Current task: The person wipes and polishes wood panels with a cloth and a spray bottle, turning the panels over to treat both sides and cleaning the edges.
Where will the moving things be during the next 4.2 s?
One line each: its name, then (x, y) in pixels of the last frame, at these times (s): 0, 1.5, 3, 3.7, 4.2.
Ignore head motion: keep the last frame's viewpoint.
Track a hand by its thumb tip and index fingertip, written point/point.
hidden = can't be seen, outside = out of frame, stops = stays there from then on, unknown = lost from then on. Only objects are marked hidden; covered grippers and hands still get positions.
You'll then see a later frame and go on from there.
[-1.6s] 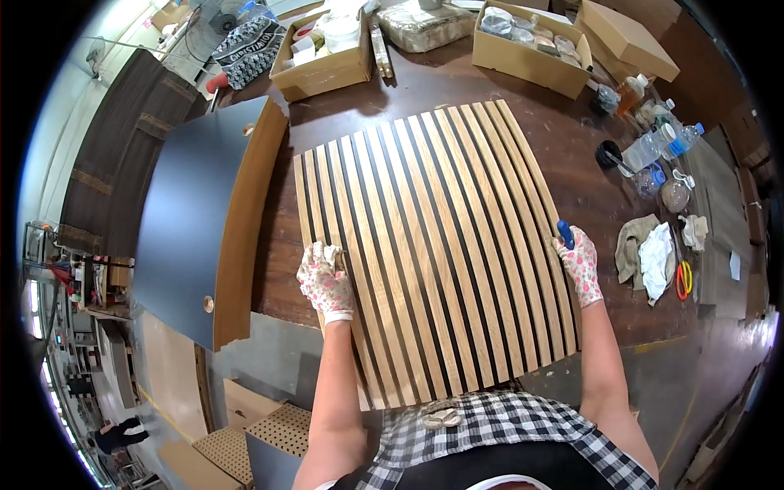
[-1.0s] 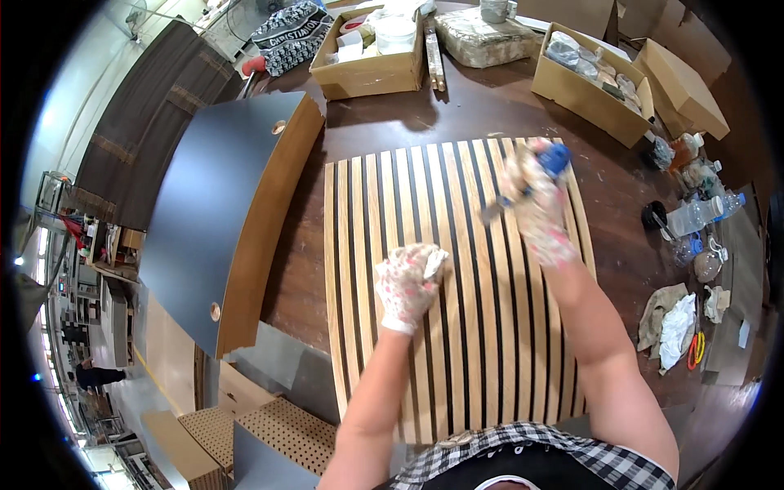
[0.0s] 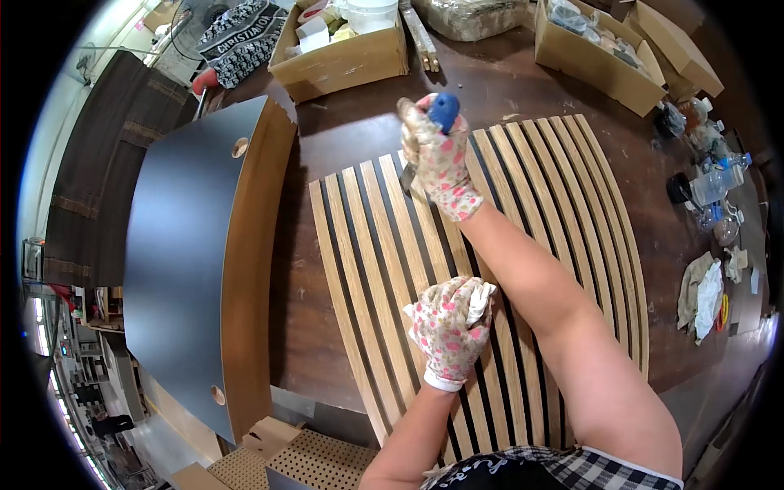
blue-handled scraper: (430, 137) (430, 109) (444, 128) (446, 153) (397, 134)
right hand: (399, 96)/(414, 107) (411, 88)/(421, 97) (430, 96)/(439, 104) (428, 108)/(437, 117) (375, 100)/(386, 108)

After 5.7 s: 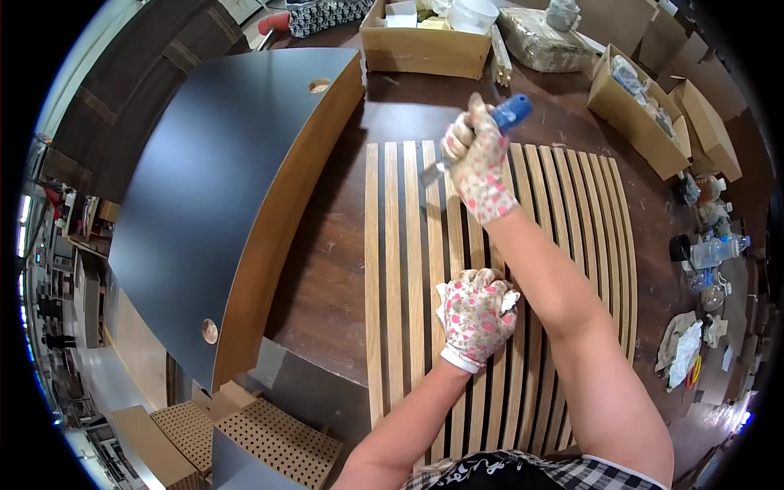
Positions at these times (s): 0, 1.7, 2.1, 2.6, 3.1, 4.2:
slatted wood panel with black grooves: (508, 288) (502, 298) (504, 306) (505, 309) (505, 308) (476, 316)
blue-handled scraper: (480, 137) (620, 301) (631, 284) (612, 201) (633, 279) (585, 145)
crumpled white wiping cloth: (502, 299) (346, 414) (362, 427) (376, 426) (362, 428) (382, 459)
left hand: (510, 304)/(504, 290) (346, 399)/(339, 392) (379, 421)/(370, 416) (386, 422)/(381, 419) (372, 422)/(366, 416) (389, 448)/(379, 445)
right hand: (473, 100)/(473, 121) (616, 299)/(622, 291) (626, 287)/(632, 289) (594, 182)/(599, 180) (625, 276)/(629, 282) (579, 114)/(579, 120)

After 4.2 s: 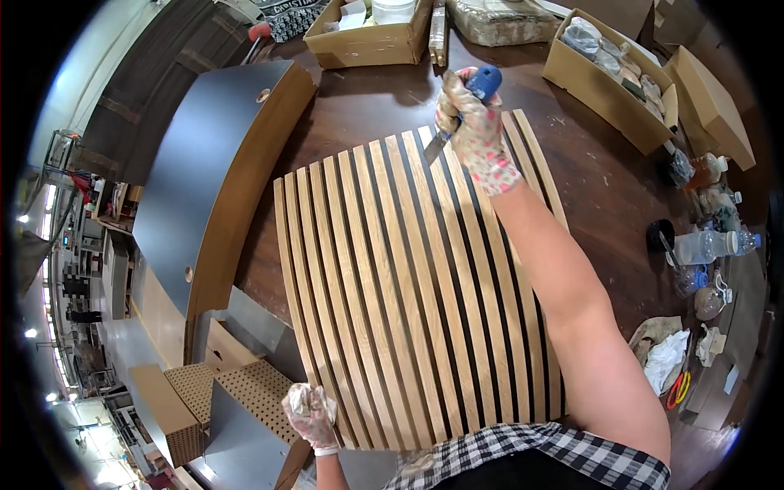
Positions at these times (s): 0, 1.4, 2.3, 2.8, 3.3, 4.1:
blue-handled scraper: (466, 110) (435, 100) (433, 101) (433, 147) (438, 151) (430, 102)
crumpled white wiping cloth: (305, 399) (432, 295) (439, 292) (430, 292) (427, 290) (424, 284)
left hand: (313, 391)/(305, 387) (426, 308)/(428, 265) (433, 299)/(432, 264) (423, 302)/(426, 265) (422, 300)/(423, 264) (421, 287)/(421, 264)
right hand: (447, 80)/(457, 86) (419, 73)/(428, 85) (415, 73)/(424, 85) (415, 109)/(424, 116) (417, 120)/(427, 125) (418, 72)/(424, 83)

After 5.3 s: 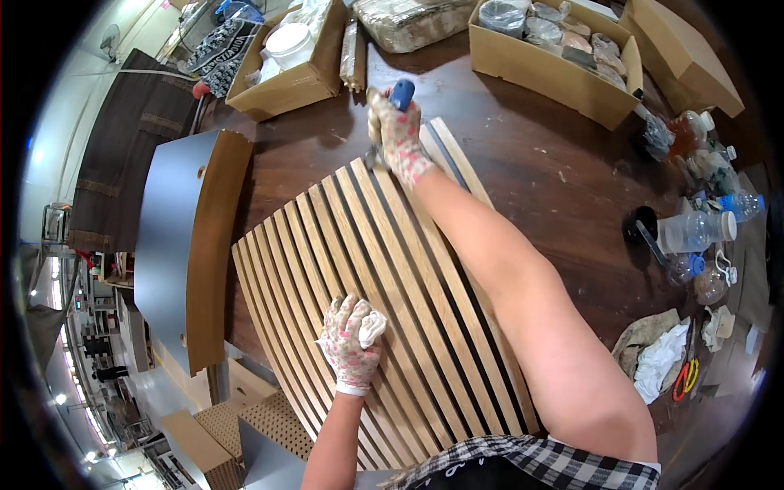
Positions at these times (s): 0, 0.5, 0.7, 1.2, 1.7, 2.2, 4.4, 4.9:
blue-handled scraper: (391, 116) (455, 121) (437, 84) (443, 114) (479, 136) (441, 95) (597, 409) (578, 372)
crumpled white wiping cloth: (368, 327) (366, 326) (366, 330) (360, 332) (363, 329) (363, 324) (360, 306) (313, 447)
left hand: (370, 330)/(364, 308) (368, 328)/(362, 306) (368, 330)/(363, 308) (365, 331)/(359, 312) (364, 327)/(360, 310) (363, 327)/(362, 307) (364, 309)/(361, 291) (295, 438)/(292, 430)
right hand: (368, 97)/(380, 104) (427, 93)/(438, 99) (412, 64)/(424, 71) (419, 95)/(429, 99) (454, 114)/(464, 120) (412, 90)/(422, 94) (591, 404)/(585, 401) (564, 378)/(575, 367)

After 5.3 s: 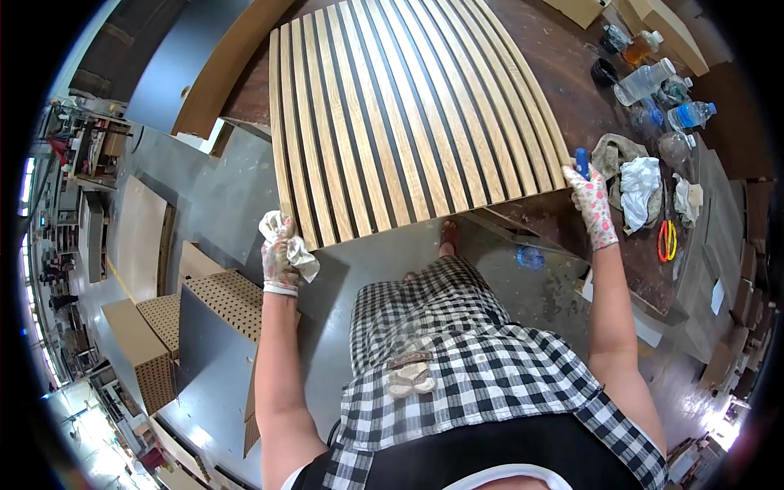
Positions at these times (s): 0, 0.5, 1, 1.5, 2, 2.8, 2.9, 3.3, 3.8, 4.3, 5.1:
slatted wood panel with black grooves: (402, 108) (403, 97) (420, 109) stops
blue-handled scraper: (582, 165) (621, 148) (447, 175) (446, 184) (439, 217) (337, 207) (347, 197) (370, 234) (351, 190) (331, 152) (348, 231)
crumpled white wiping cloth: (292, 246) (279, 240) (307, 244) (312, 244) (332, 251) (350, 292) (356, 289) (348, 284) (364, 275) (358, 283) (364, 277)
left hand: (287, 221)/(286, 219) (271, 210)/(273, 205) (295, 217)/(301, 209) (302, 214)/(303, 213) (319, 227)/(329, 222) (335, 277)/(342, 272) (344, 274)/(350, 269) (338, 268)/(343, 263) (350, 258)/(357, 252) (347, 267)/(355, 262) (350, 259)/(355, 251)
right hand: (565, 167)/(568, 167) (602, 144)/(604, 145) (417, 159)/(428, 150) (419, 165)/(433, 164) (424, 188)/(431, 193) (307, 189)/(324, 192) (321, 191)/(330, 188) (335, 236)/(345, 229) (327, 177)/(337, 173) (300, 155)/(314, 154) (313, 217)/(321, 206)

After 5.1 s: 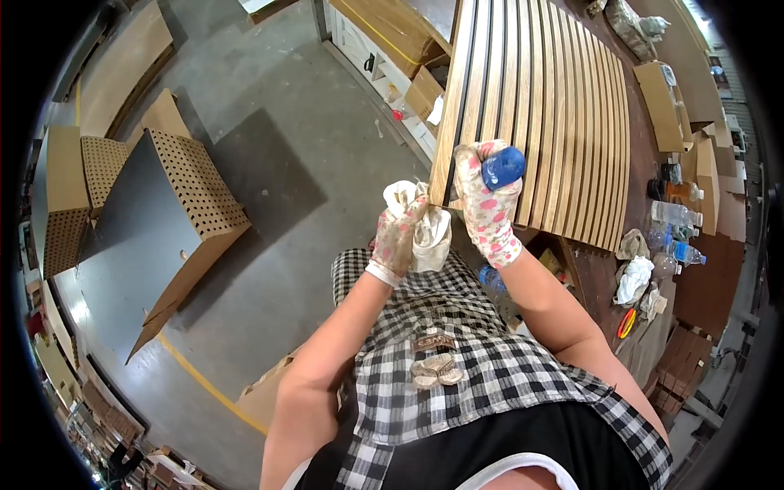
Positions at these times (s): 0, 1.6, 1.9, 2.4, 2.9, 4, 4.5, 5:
blue-handled scraper: (490, 178) (498, 181) (539, 134) (509, 99) (463, 223) (503, 278) (578, 292) (613, 287)
crumpled white wiping cloth: (423, 227) (419, 222) (417, 221) (419, 223) (404, 213) (438, 127) (517, 265) (570, 198)
left hand: (421, 201)/(426, 195) (426, 209)/(426, 197) (422, 196)/(420, 190) (424, 197)/(422, 191) (417, 197)/(416, 189) (436, 128)/(435, 98) (514, 258)/(537, 248) (552, 211)/(569, 203)
right hand: (459, 140)/(474, 136) (485, 155)/(488, 158) (529, 102)/(534, 109) (479, 85)/(485, 89) (439, 196)/(452, 193) (487, 277)/(493, 277) (566, 282)/(567, 289) (603, 275)/(601, 281)

